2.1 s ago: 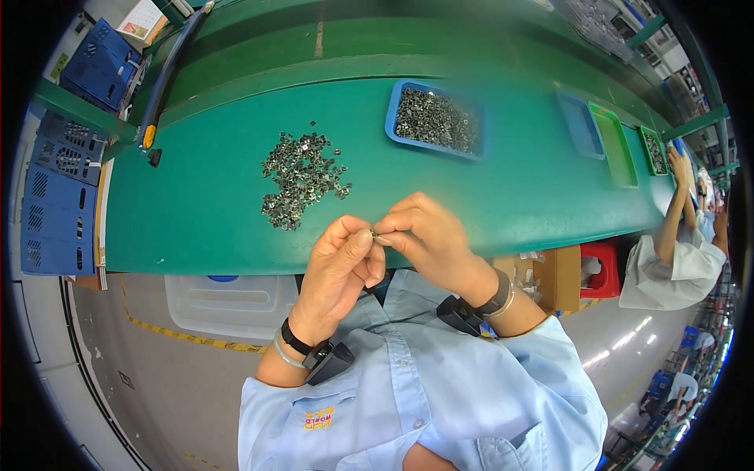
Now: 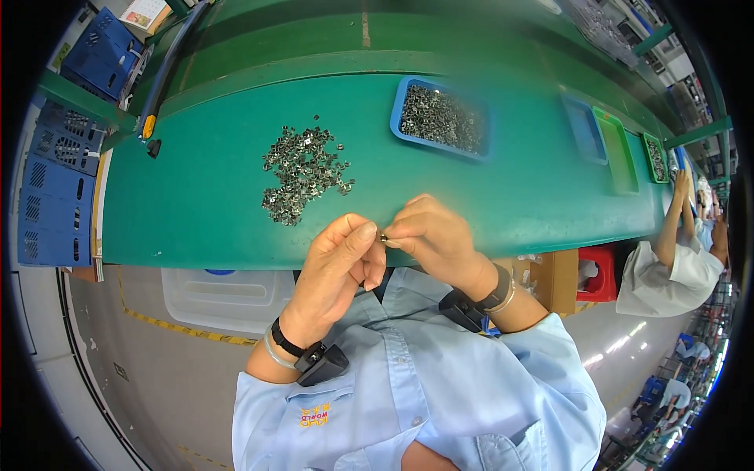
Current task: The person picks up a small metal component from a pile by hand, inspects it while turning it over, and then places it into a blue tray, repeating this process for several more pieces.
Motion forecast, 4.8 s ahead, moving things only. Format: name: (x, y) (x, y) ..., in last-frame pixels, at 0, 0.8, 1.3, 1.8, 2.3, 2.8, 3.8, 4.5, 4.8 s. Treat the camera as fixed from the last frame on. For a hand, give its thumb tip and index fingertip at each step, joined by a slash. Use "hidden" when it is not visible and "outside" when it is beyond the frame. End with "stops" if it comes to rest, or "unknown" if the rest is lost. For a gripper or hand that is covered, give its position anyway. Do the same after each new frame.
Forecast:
small metal component: (384, 238) (386, 240) (389, 238) (388, 232) (381, 232) (420, 157) hidden hidden hidden
small metal component: hidden hidden hidden hidden hidden hidden (367, 204) (383, 226) (384, 227)
left hand: (364, 223)/(372, 240) (375, 232)/(378, 239) (375, 228)/(379, 239) (377, 225)/(382, 235) (371, 223)/(377, 229) (358, 214)/(369, 214) (356, 204)/(369, 203) (371, 222)/(380, 224) (373, 224)/(379, 224)

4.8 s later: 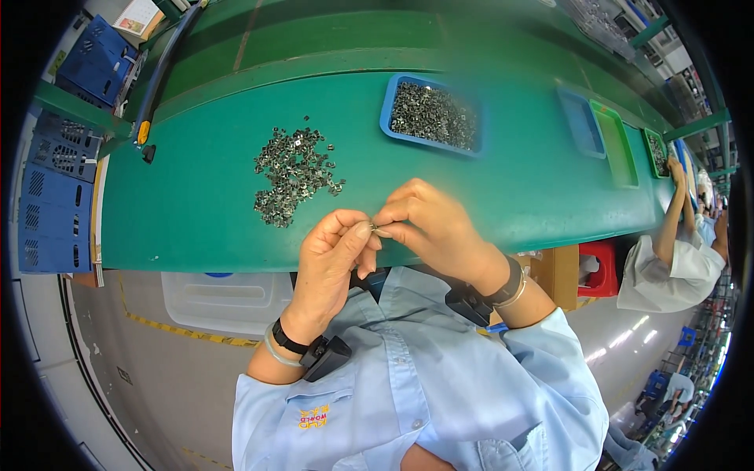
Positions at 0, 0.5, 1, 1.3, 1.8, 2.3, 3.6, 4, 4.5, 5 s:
small metal component: (373, 227) (371, 232) (373, 229) (376, 234) (374, 252) (374, 244) (378, 247) (378, 248) (378, 247) (378, 238)
left hand: (362, 224)/(369, 224) (358, 225)/(366, 229) (360, 226)/(364, 230) (359, 231)/(365, 233) (357, 244)/(361, 249) (354, 234)/(368, 239) (359, 237)/(367, 244) (361, 238)/(369, 245) (364, 234)/(368, 244) (365, 234)/(370, 238)

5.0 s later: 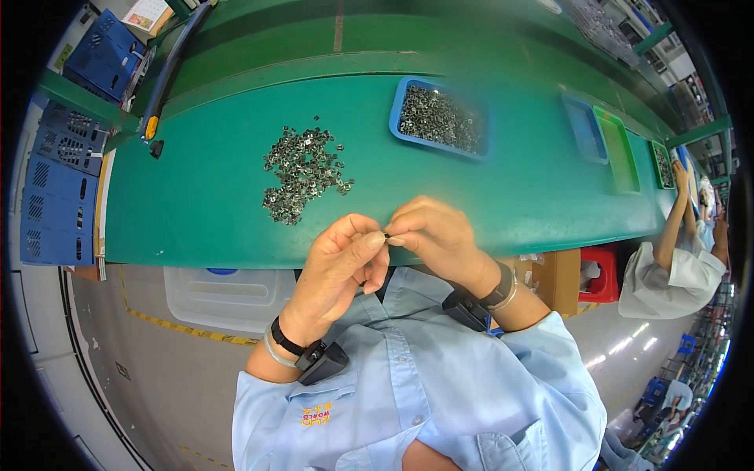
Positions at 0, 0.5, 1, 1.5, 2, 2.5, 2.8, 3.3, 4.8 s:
small metal component: (386, 237) (388, 228) (390, 222) (386, 215) (392, 210) (388, 209) (393, 208) (409, 181) hidden
left hand: (374, 233)/(379, 236) (371, 223)/(381, 234) (374, 215)/(384, 226) (377, 218)/(384, 219) (372, 211)/(385, 211) (372, 206)/(387, 210) (379, 207)/(390, 207) (378, 204)/(389, 198) (377, 216)/(391, 220)
right hand: (389, 239)/(390, 230) (393, 233)/(391, 224) (398, 225)/(391, 220) (393, 225)/(393, 213) (394, 219)/(399, 205) (389, 220)/(398, 203) (392, 216)/(402, 202) (416, 184)/(422, 171) (401, 229)/(405, 216)

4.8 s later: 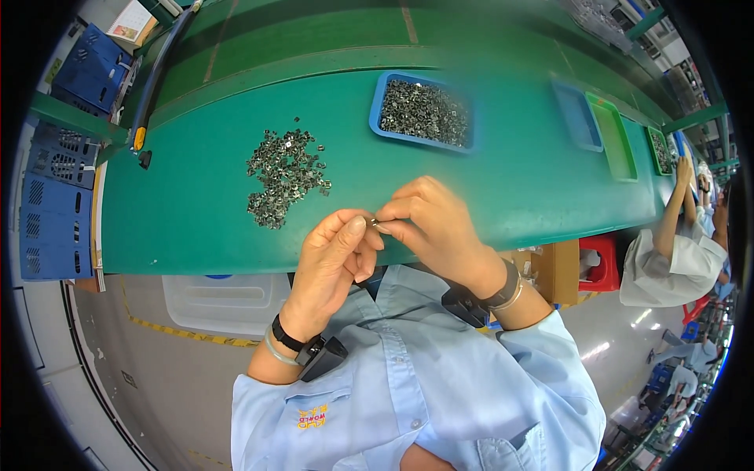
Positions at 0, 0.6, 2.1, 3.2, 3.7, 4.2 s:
small metal component: (372, 221) (373, 238) (369, 234) hidden hidden hidden
small metal component: hidden hidden hidden (332, 149) (340, 187) (347, 189)
left hand: (358, 217)/(374, 221) (362, 232)/(368, 234) (353, 231)/(362, 236) (324, 213)/(335, 209) (329, 186)/(340, 188) (336, 186)/(345, 190)
right hand: (384, 228)/(386, 216) (379, 242)/(381, 232) (376, 238)/(376, 227) (341, 156)/(341, 146) (351, 194)/(348, 182) (359, 194)/(355, 182)

